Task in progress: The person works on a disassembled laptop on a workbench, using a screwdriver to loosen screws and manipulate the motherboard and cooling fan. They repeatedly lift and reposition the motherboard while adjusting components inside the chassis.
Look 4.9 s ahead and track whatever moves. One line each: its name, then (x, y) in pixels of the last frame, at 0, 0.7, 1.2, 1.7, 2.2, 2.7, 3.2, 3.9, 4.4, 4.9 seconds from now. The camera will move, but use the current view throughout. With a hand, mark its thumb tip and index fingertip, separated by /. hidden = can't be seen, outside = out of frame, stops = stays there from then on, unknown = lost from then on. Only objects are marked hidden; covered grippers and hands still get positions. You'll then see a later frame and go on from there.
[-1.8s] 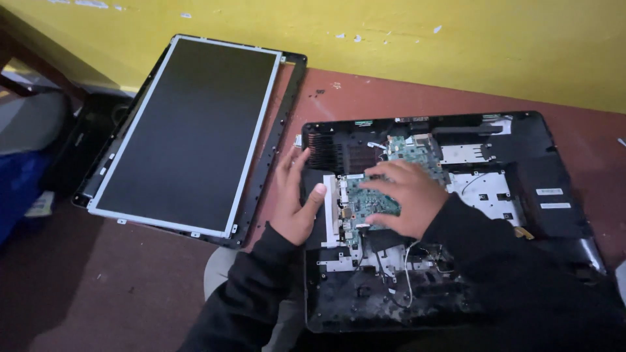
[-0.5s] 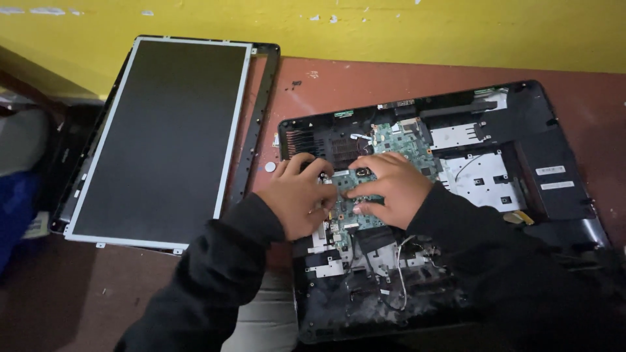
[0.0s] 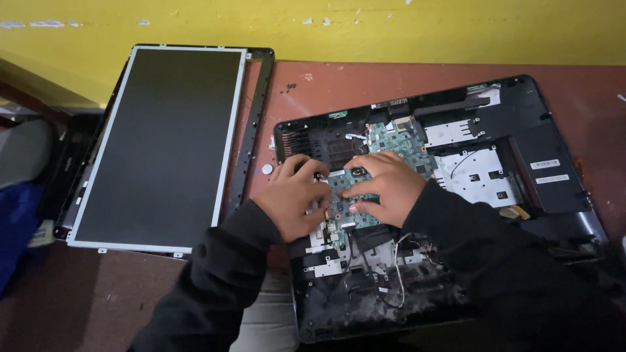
left hand: (322, 210)/(319, 207) (326, 228)/(321, 218) (323, 229)/(326, 221) (323, 244)/(332, 224) (327, 239)/(327, 221) (333, 238)/(308, 168) (330, 233)/(310, 169) (327, 233)/(311, 173) stops
right hand: (352, 206)/(346, 198) (353, 207)/(350, 196) (354, 204)/(355, 192) (353, 207)/(356, 195) (354, 206)/(356, 194) (358, 238)/(344, 199) (366, 241)/(345, 201) (359, 233)/(340, 194) stops

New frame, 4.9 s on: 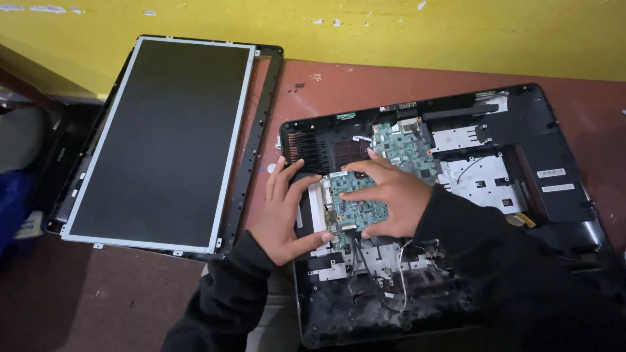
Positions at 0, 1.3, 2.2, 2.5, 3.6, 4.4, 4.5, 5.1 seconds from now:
left hand: (335, 242)/(321, 179) (327, 219)/(321, 180) (324, 221)/(318, 182) (322, 219)/(317, 181) (332, 212)/(323, 181) (400, 145)/(380, 87) (403, 152)/(399, 94) (403, 152)/(396, 103)
right hand: (366, 236)/(344, 201) (358, 232)/(342, 198) (358, 233)/(341, 199) (357, 234)/(341, 196) (424, 174)/(431, 154) (430, 183)/(437, 153) (428, 180)/(435, 155) (430, 185)/(433, 158)

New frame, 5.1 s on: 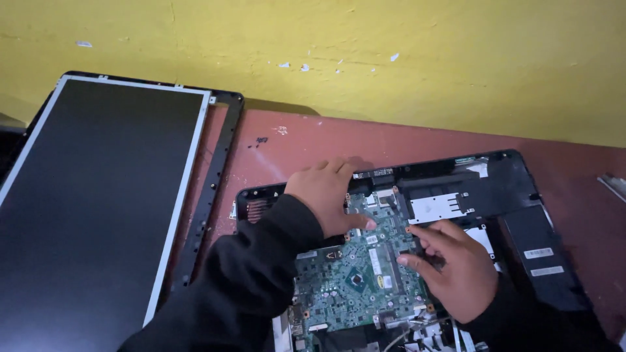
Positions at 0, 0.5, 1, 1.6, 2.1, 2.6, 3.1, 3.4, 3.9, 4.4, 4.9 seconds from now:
green laptop motherboard: (358, 268) (357, 266) (358, 264) (356, 262) (359, 262) (357, 264) (360, 261) (360, 259) (362, 262) (366, 265) (381, 268)
left hand: (374, 226)/(366, 166) (376, 216)/(351, 172) (378, 211)/(350, 173) (369, 206)/(354, 166) (371, 204)/(359, 164) (374, 205)/(365, 161) (378, 201)/(366, 159) (379, 200)/(364, 157) (381, 205)/(364, 162) (385, 205)/(365, 166) (388, 203)/(363, 162)
right hand: (405, 258)/(407, 225) (406, 255)/(409, 225) (406, 255)/(410, 224) (401, 255)/(408, 222) (399, 258)/(411, 216) (380, 322)/(367, 252) (381, 324)/(363, 259) (382, 322)/(360, 260) (387, 322)/(363, 261) (390, 328)/(372, 260) (417, 327)/(392, 253)

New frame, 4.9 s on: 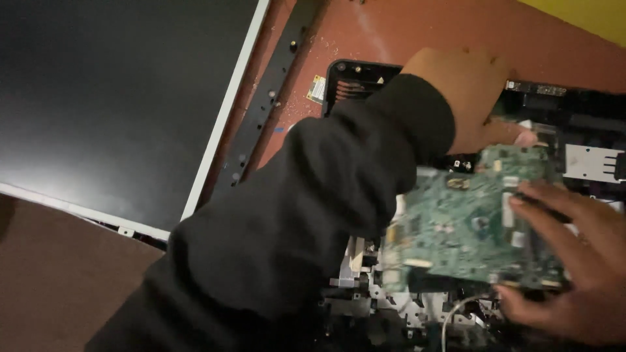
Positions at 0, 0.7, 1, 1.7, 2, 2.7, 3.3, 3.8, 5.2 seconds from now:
green laptop motherboard: (481, 210) (497, 204) (505, 201) hidden hidden (494, 211) (475, 202) (475, 204) (457, 195)
left hand: (532, 134)/(509, 68) (406, 179)/(397, 164) (378, 218)/(361, 226) (373, 229)/(356, 224) (362, 213)/(353, 226) (368, 200)/(359, 216) (369, 204)/(353, 222) (360, 221)/(357, 228) (359, 230)/(376, 208)

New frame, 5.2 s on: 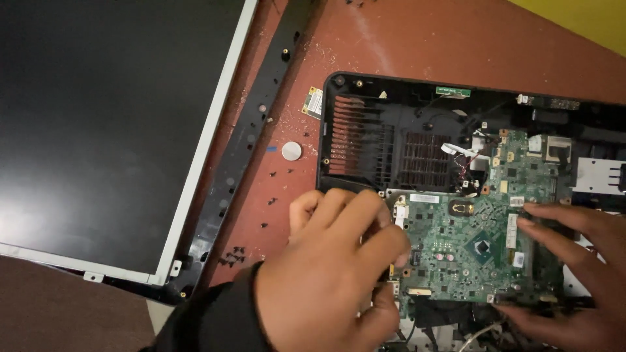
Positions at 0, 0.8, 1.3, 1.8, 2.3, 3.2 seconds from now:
green laptop motherboard: (483, 233) (488, 238) (501, 258) (504, 245) (475, 239) (492, 242)
left hand: (377, 290)/(396, 263) (375, 250)/(374, 210) (387, 247)/(379, 173) (400, 227)/(393, 164) (375, 224)/(372, 168) (404, 351)/(482, 209)
right hand: (503, 313)/(514, 213) (485, 326)/(513, 235) (499, 329)/(500, 257) (512, 303)/(547, 201) (560, 242)/(571, 202) (599, 235)/(578, 193)

